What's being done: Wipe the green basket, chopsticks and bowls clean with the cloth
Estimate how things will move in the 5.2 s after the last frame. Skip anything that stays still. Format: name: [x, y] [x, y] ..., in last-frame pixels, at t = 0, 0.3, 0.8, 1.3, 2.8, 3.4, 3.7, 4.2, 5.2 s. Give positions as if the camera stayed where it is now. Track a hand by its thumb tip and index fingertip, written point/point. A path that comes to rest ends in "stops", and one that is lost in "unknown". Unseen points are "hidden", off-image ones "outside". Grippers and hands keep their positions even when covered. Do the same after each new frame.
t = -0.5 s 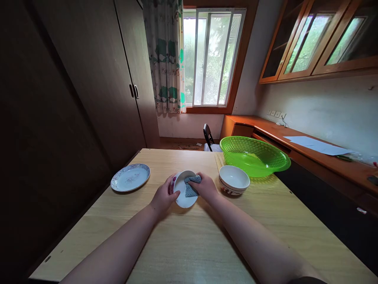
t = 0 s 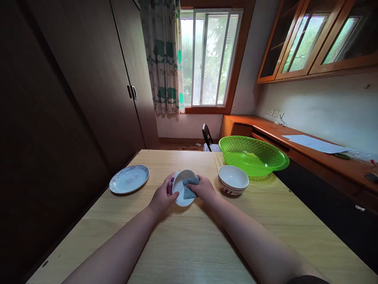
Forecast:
left hand: [178, 192]/[176, 173] [179, 194]/[178, 175] [179, 194]/[180, 177] [177, 191]/[177, 175] [184, 196]/[173, 169] [184, 195]/[175, 170] [184, 196]/[173, 170] stops
right hand: [187, 185]/[189, 181] [188, 182]/[191, 179] [189, 183]/[191, 178] [187, 186]/[190, 181] [188, 180]/[188, 180] [188, 181]/[190, 179] [185, 186]/[186, 182] [188, 181]/[192, 178] [191, 179]/[197, 176]

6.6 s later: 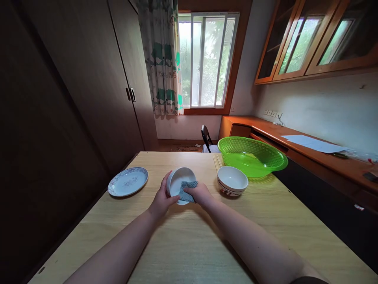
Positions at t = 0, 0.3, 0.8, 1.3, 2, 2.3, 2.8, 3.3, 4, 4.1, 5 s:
white bowl with pink flowers: [181, 185] [183, 190] [184, 193] [183, 191] [183, 194] [184, 199] [185, 182] [184, 189] [186, 194] [185, 196] [185, 189]
left hand: [180, 195]/[171, 171] [180, 196]/[175, 174] [180, 195]/[177, 175] [179, 194]/[177, 175] [179, 195]/[178, 177] [180, 198]/[182, 181] [177, 196]/[173, 170] [182, 202]/[177, 174] [180, 199]/[183, 180] [180, 200]/[183, 181] [176, 194]/[177, 173]
right hand: [184, 190]/[184, 185] [187, 184]/[190, 179] [187, 186]/[190, 179] [187, 187]/[190, 179] [187, 188]/[188, 182] [187, 188]/[187, 182] [188, 181]/[187, 180] [188, 182]/[190, 179] [189, 183]/[192, 173] [189, 183]/[191, 174] [188, 181]/[190, 181]

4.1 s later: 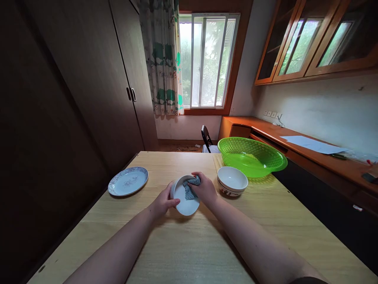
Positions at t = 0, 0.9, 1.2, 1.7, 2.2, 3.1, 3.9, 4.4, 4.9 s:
blue-grey cloth: [191, 189] [191, 187] [188, 190] [190, 190] [183, 199] [182, 191] [181, 191] [184, 190] [183, 206]
left hand: [180, 199]/[183, 181] [176, 194]/[177, 173] [176, 198]/[172, 170] [176, 202]/[181, 176] [177, 198]/[182, 179] [177, 197]/[179, 178] stops
right hand: [189, 183]/[191, 174] [188, 181]/[190, 181] [187, 183]/[188, 181] [188, 183]/[190, 181] [180, 191]/[183, 180] [181, 200]/[175, 192] [181, 201]/[174, 193] [189, 193]/[183, 188] [185, 206]/[180, 207]

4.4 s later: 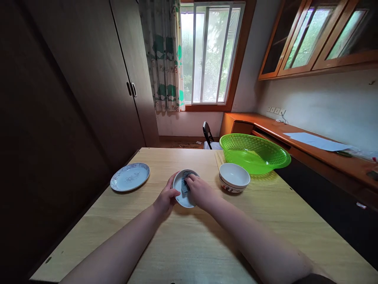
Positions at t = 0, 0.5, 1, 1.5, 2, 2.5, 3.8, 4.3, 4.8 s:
white bowl with pink flowers: [186, 189] [187, 189] [180, 181] [184, 190] [185, 196] [178, 192] [188, 188] [185, 194] [185, 193]
blue-grey cloth: [185, 186] [185, 202] [183, 190] [198, 183] [198, 177] [181, 186] [193, 183] [184, 186] [187, 187]
left hand: [179, 192]/[180, 173] [183, 199]/[182, 172] [174, 182]/[173, 170] [169, 176]/[176, 173] [179, 183]/[179, 195] [170, 177]/[173, 187] [179, 172]/[181, 185] [179, 179]/[180, 191] [178, 180]/[176, 194]
right hand: [190, 189]/[185, 184] [187, 202]/[182, 203] [180, 204]/[185, 195] [186, 184]/[196, 190] [193, 171]/[198, 180] [181, 212]/[178, 192] [195, 178]/[189, 164] [187, 190]/[179, 176] [188, 189]/[181, 173]

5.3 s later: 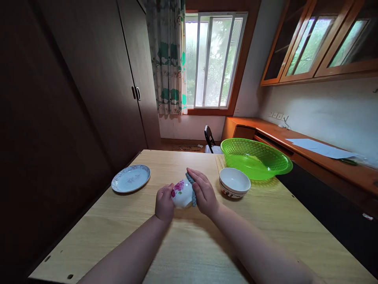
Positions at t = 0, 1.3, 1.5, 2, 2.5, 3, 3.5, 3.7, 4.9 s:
blue-grey cloth: [192, 189] [192, 190] [194, 187] [181, 190] [195, 186] [187, 192] [201, 190] [203, 194] [190, 199]
right hand: [194, 184]/[187, 170] [192, 183]/[185, 173] [197, 178]/[190, 169] [183, 194]/[176, 180] [198, 176]/[192, 167] [186, 187]/[180, 174] [198, 173]/[197, 179] [198, 173]/[201, 182] [187, 184]/[181, 178]

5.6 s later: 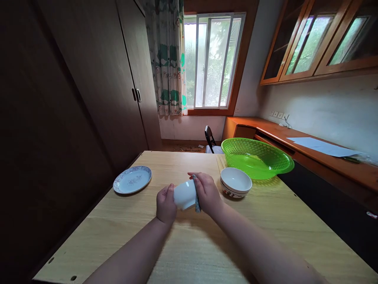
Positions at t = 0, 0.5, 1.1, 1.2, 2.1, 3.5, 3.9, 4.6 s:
white bowl with pink flowers: [185, 195] [185, 200] [187, 194] [188, 193] [185, 199] [185, 199] [183, 194] [181, 186]
blue-grey cloth: [196, 196] [190, 201] [203, 195] [204, 194] [195, 202] [193, 202] [197, 197] [197, 188]
left hand: [173, 184]/[174, 196] [176, 185]/[175, 198] [171, 182]/[171, 191] [173, 180]/[175, 190] [176, 186]/[177, 198] [177, 186]/[176, 198] [171, 182]/[174, 184] [170, 183]/[175, 177]
right hand: [195, 178]/[186, 174] [187, 189]/[179, 181] [199, 173]/[201, 184] [199, 173]/[204, 184] [191, 184]/[190, 190] [189, 187]/[185, 185] [195, 179]/[188, 174] [199, 177]/[196, 167]

